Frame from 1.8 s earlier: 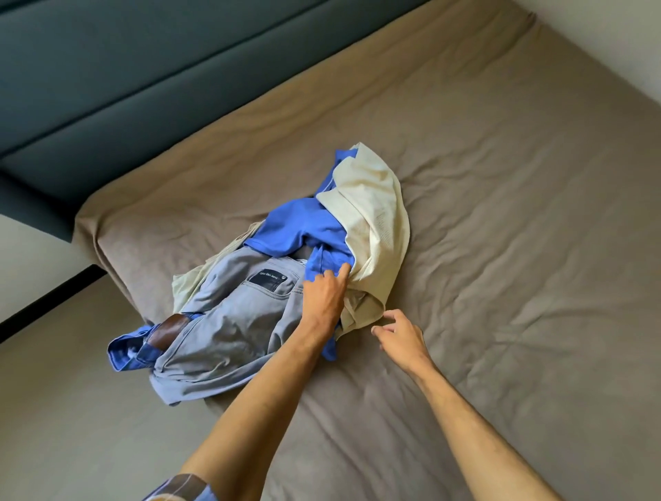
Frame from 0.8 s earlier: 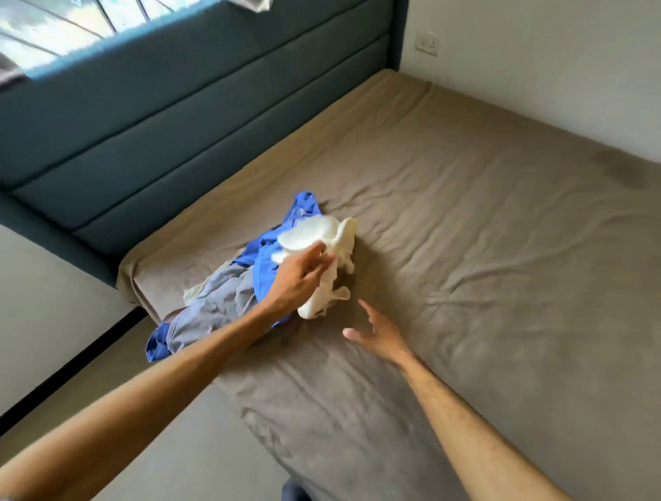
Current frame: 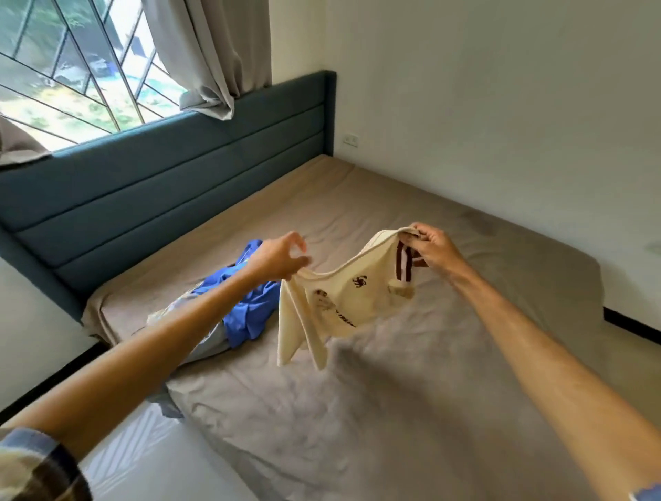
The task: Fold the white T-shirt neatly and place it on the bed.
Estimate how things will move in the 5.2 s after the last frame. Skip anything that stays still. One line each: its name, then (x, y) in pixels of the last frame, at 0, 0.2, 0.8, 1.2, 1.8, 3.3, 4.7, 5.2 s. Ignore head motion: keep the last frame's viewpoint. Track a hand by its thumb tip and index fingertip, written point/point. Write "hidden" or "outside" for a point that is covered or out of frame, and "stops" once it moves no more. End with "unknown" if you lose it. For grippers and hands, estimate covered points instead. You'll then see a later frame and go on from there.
cream sleeveless T-shirt with maroon stripes: (349, 294) (354, 306) (343, 368) (319, 377) (306, 331) (283, 369) (351, 398) (362, 415)
left hand: (310, 258)/(304, 254) (390, 280)/(380, 264) (372, 239)/(375, 249) (324, 311)/(315, 318) (305, 264)/(309, 256) (312, 330)/(319, 302) (328, 389)/(325, 377) (314, 377)/(313, 366)
right hand: (400, 236)/(403, 243) (379, 241)/(382, 246) (361, 376)/(365, 364) (421, 354)/(415, 358) (373, 407)/(368, 384) (296, 431)/(318, 383) (406, 352)/(391, 311) (435, 435)/(435, 418)

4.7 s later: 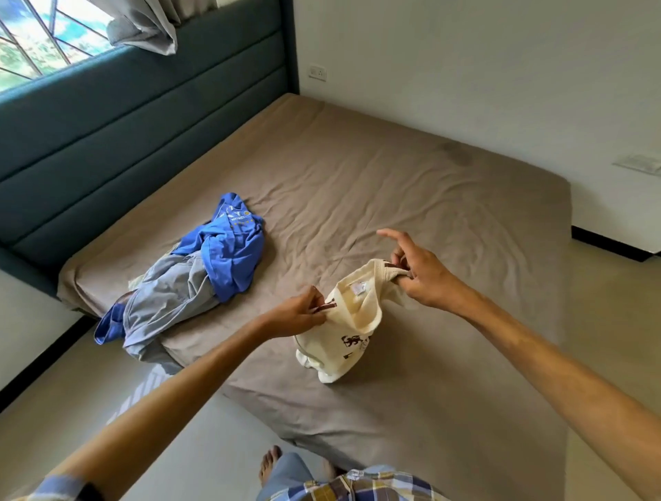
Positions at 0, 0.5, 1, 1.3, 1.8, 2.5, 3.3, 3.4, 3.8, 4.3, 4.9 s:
cream sleeveless T-shirt with maroon stripes: (346, 325) (359, 340) (362, 296) (367, 271) (372, 265) (405, 180) (343, 360) (342, 358) (345, 361) (350, 351) (350, 345)
left hand: (323, 321)/(319, 311) (309, 312)/(306, 302) (338, 272)/(343, 264) (337, 243)/(323, 229) (309, 209)/(322, 208) (354, 147)/(339, 133) (259, 425)/(263, 421) (276, 409)/(270, 404) (302, 335)/(297, 319) (289, 324)/(293, 321) (279, 327)/(276, 321)
right hand: (396, 276)/(379, 239) (427, 347)/(426, 333) (439, 259)/(442, 251) (456, 277)/(455, 260) (453, 244)/(472, 230) (497, 188)/(501, 175) (364, 494)/(359, 480) (362, 464)/(364, 460) (400, 366)/(408, 374) (405, 368)/(409, 364) (424, 367)/(426, 371)

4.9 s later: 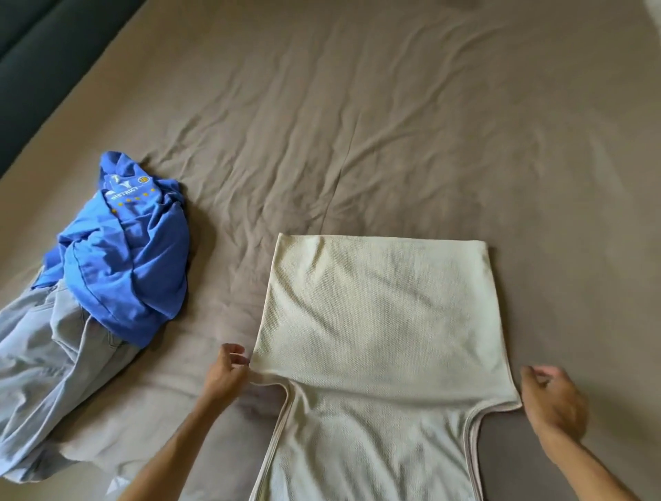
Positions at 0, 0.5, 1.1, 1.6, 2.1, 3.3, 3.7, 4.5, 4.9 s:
cream sleeveless T-shirt with maroon stripes: (382, 367) (375, 338) (374, 322) (373, 329) (373, 350) (373, 343) (375, 336) (372, 347) (371, 388)
left hand: (249, 371)/(242, 356) (277, 255)/(264, 264) (282, 210)/(279, 211) (280, 283)/(266, 297) (265, 330)/(257, 337) (267, 294)/(262, 294) (295, 228)/(286, 227) (245, 296)/(252, 286) (260, 338)/(259, 330)
right hand: (528, 372)/(532, 375) (466, 264)/(483, 266) (473, 226)/(486, 229) (478, 296)/(489, 304) (487, 349)/(493, 352) (491, 319)/(504, 314) (474, 247)/(495, 240) (520, 325)/(517, 316) (512, 365)/(498, 361)

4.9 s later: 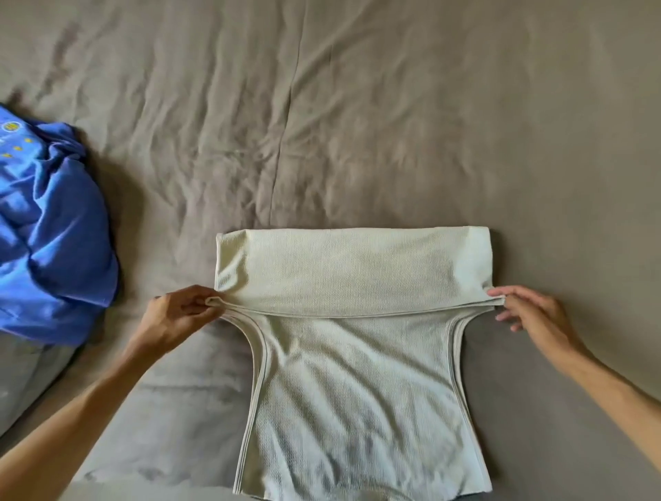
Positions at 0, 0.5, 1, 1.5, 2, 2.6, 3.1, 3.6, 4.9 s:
cream sleeveless T-shirt with maroon stripes: (358, 346) (358, 355) (358, 356) (357, 353) (357, 304) (358, 308) (355, 327) (356, 326) (357, 322)
left hand: (222, 311)/(219, 302) (217, 335)/(213, 330) (217, 311)/(205, 299) (240, 249)/(232, 247) (243, 219)/(224, 234) (224, 266)/(211, 269) (209, 320)/(208, 323) (235, 233)/(217, 231) (248, 233)/(228, 215)
right hand: (506, 299)/(491, 297) (501, 322)/(498, 315) (489, 297)/(500, 278) (470, 255)/(474, 246) (467, 224)/(490, 239) (497, 272)/(504, 270) (489, 340)/(495, 340) (476, 241)/(493, 231) (467, 239)/(476, 222)

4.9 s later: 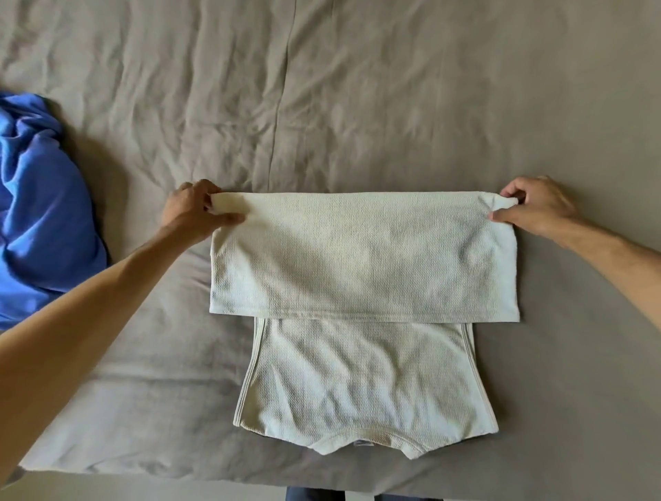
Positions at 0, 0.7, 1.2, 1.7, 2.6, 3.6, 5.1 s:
cream sleeveless T-shirt with maroon stripes: (365, 312) (360, 281) (361, 325) (354, 379) (349, 399) (355, 374) (291, 342)
left hand: (244, 217)/(222, 197) (237, 165)/(224, 169) (153, 290)/(148, 273) (175, 437)/(186, 426) (191, 461)/(197, 470) (294, 389)/(287, 384) (385, 461)/(398, 430)
right hand: (489, 221)/(500, 202) (500, 186)/(505, 171) (579, 311)/(587, 296) (554, 474)/(526, 455) (411, 386)/(403, 362) (266, 347)/(272, 332) (446, 374)/(419, 387)

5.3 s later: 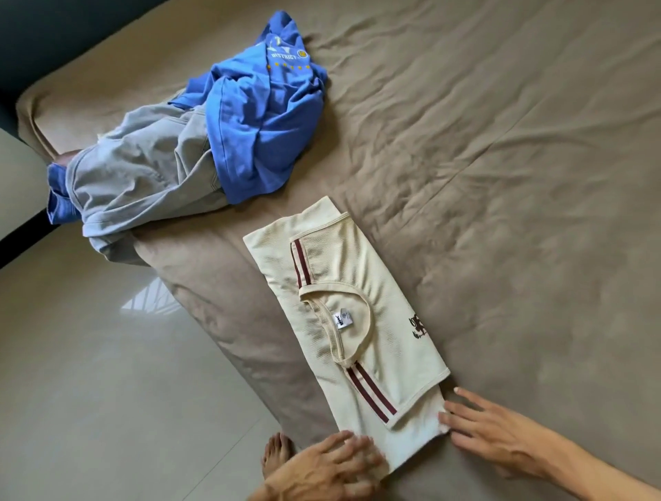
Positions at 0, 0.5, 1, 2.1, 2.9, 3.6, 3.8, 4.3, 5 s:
cream sleeveless T-shirt with maroon stripes: (351, 331) (351, 333) (347, 322) (348, 333) (324, 294) (322, 273) (327, 300) stops
left hand: (345, 463)/(347, 428) (306, 249)/(291, 257) (283, 260)/(274, 273) (351, 372)/(344, 378) (311, 345)/(311, 332) (302, 347)/(302, 332) (316, 396)/(315, 381) (316, 367)/(294, 391) (313, 291)/(301, 286)
right hand: (496, 457)/(470, 437) (372, 434)/(371, 408) (352, 448)/(351, 423) (396, 375)/(400, 363) (399, 313)/(390, 304) (400, 323)/(382, 304) (395, 366)/(392, 359) (387, 339)/(396, 347) (343, 282)/(352, 284)

